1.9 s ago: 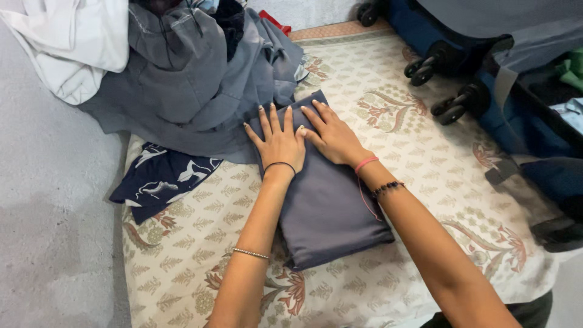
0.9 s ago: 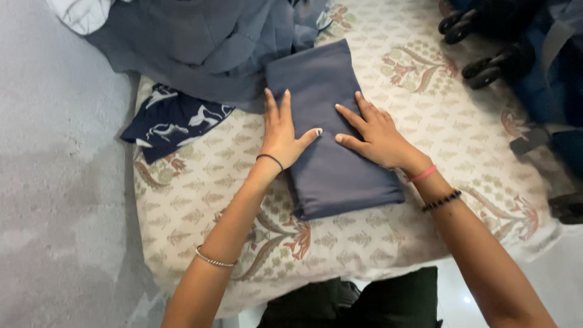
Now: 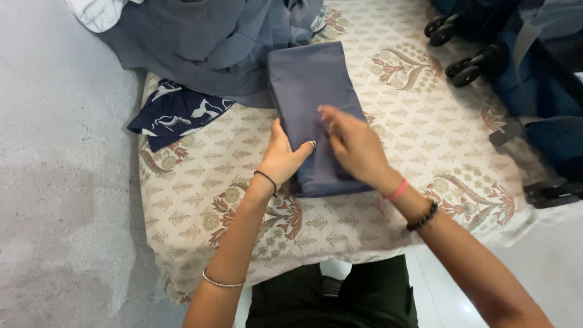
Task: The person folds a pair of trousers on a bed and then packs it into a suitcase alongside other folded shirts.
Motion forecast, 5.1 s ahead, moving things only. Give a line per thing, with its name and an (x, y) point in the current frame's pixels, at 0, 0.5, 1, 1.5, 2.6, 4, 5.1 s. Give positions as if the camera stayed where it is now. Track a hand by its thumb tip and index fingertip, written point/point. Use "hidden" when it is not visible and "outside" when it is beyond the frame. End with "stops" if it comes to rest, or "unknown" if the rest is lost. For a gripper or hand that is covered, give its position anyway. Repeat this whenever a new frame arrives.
folded grey-purple trousers: (319, 118) (341, 85) (362, 71) (352, 102) (346, 89) stops
left hand: (311, 140)/(284, 114) (296, 75)/(339, 36) (294, 77)/(304, 58) (295, 138)/(299, 125) (338, 99)/(317, 71) (451, 73)/(431, 52) outside
right hand: (332, 132)/(320, 107) (381, 80)/(355, 43) (412, 81)/(394, 73) (410, 137)/(408, 116) (399, 93)/(425, 69) (489, 54)/(477, 27) outside

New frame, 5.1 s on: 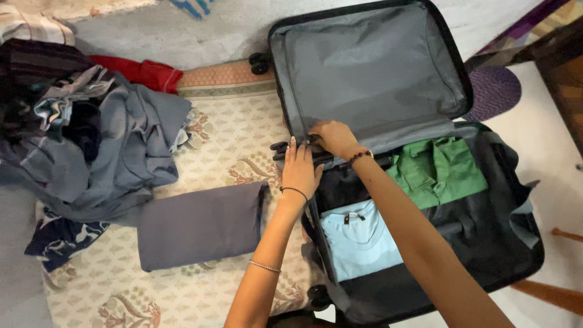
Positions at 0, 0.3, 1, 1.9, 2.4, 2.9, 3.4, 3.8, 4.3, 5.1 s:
grey zippered suitcase divider flap: (369, 75) (362, 80) (363, 80) (365, 82) (363, 84) (367, 87) (366, 94) (369, 94) (368, 101) (366, 111)
left hand: (321, 168)/(309, 147) (321, 168)/(307, 147) (334, 165)/(302, 137) (309, 126)/(297, 120) (310, 121)/(301, 110) (293, 81)/(292, 79) (294, 83)/(294, 80) (307, 85)/(292, 75) (299, 51)/(293, 52) (355, 56)/(347, 33)
right hand: (318, 142)/(311, 133) (312, 142)/(314, 141) (309, 130)/(309, 127) (299, 99)/(299, 95) (292, 68)/(292, 65) (289, 51)/(289, 48) (285, 32)/(286, 32) (299, 34)/(300, 33) (319, 29)/(321, 30) (400, 17)/(400, 13)

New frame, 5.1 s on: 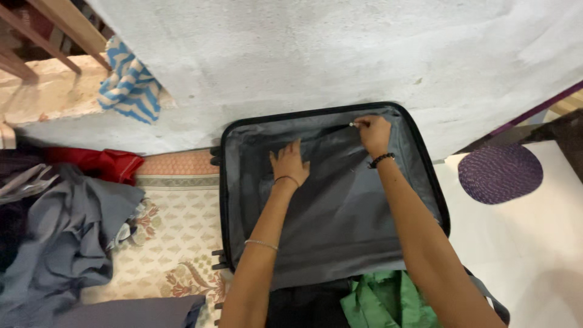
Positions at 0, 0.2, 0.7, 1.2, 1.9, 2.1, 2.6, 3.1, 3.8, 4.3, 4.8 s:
folded light blue T-shirt: outside outside outside outside outside outside outside (310, 327) (319, 323) outside outside
grey zippered suitcase divider flap: (337, 205) (336, 201) (339, 205) (345, 201) (357, 220) (353, 223) (358, 239) (341, 226) stops
left hand: (306, 165)/(296, 141) (338, 146)/(337, 124) (353, 142)/(354, 137) (344, 161)/(345, 157) (345, 237)/(327, 230) (328, 233)/(318, 234) (361, 314)/(345, 312) outside outside outside outside
right hand: (357, 123)/(358, 119) (360, 120)/(360, 116) (389, 123)/(388, 121) (421, 150)/(420, 148) (457, 233)/(456, 231) (466, 251)/(462, 247) (416, 320)/(417, 302) outside outside outside outside

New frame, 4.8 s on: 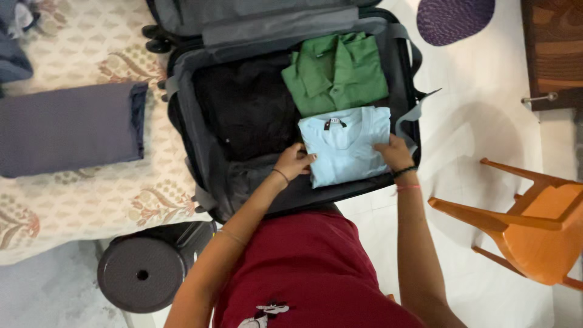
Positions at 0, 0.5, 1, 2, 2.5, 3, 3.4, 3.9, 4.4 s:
folded green collared shirt: (336, 73) (336, 73) (334, 68) (340, 71) (334, 72) (326, 84) stops
left hand: (315, 156)/(310, 151) (312, 143)/(302, 138) (310, 105)/(301, 106) (306, 55)/(298, 38) (333, 77)/(322, 45) (243, 112)/(218, 93) (234, 123)/(210, 121) (229, 112)/(217, 121) (213, 111)/(186, 100)
right hand: (374, 146)/(372, 138) (383, 127)/(400, 104) (382, 89)/(380, 69) (387, 35)/(388, 22) (345, 57)/(363, 29) (303, 103)/(305, 97) (284, 115)/(295, 107) (275, 101)/(278, 107) (275, 95)/(278, 89)

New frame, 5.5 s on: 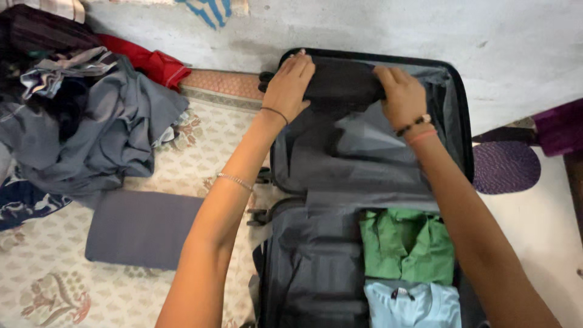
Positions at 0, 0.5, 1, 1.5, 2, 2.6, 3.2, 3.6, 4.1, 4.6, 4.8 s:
folded black garment: (335, 82) (347, 77) (337, 100) (331, 101) (333, 95) (334, 91) stops
grey zippered suitcase divider flap: (373, 159) (373, 159) (373, 159) (373, 159) (373, 159) (373, 159) (361, 158) (365, 157) (365, 160) (388, 189) (398, 226)
left hand: (307, 100)/(313, 68) (319, 91)/(326, 86) (315, 121)/(314, 104) (315, 97)/(304, 81) (315, 88)/(298, 73) (326, 94)/(314, 73) (328, 96)/(315, 70) (313, 96)/(321, 75) (322, 139)/(311, 120) (347, 206)/(336, 186) (339, 248)/(338, 238)
right hand: (386, 89)/(379, 72) (365, 95)/(363, 91) (359, 118)/(352, 112) (350, 98)/(365, 83) (348, 94)/(356, 89) (356, 95)/(371, 91) (348, 128)/(350, 129) (350, 101)/(331, 83) (363, 137)/(369, 125) (439, 205)/(439, 198) (473, 261)/(470, 254)

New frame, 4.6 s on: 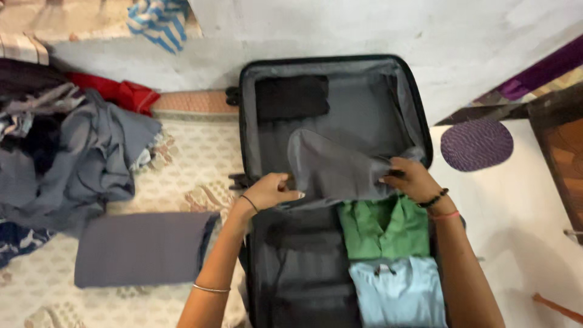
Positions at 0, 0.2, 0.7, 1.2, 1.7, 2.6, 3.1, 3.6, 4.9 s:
folded grey-purple trousers: (144, 249) (144, 249) (144, 249) (144, 249) (144, 249) (148, 236) (141, 239) (154, 227) (312, 139)
grey zippered suitcase divider flap: (342, 175) (355, 208) (343, 226) (351, 223) (344, 212) stops
left hand: (298, 196)/(289, 180) (295, 236)/(294, 227) (298, 292)/(303, 286) (293, 303)/(291, 291) (214, 314)/(213, 303) (82, 264)/(56, 258) (66, 264)/(62, 265) (58, 252)/(71, 257) (266, 147)/(256, 136)
right hand: (385, 180)/(384, 174) (422, 227)/(417, 220) (393, 273)/(411, 244) (428, 289)/(453, 265) (249, 302)/(243, 284) (180, 249)/(191, 249) (173, 245)/(184, 247) (193, 233)/(208, 213) (354, 142)/(360, 130)

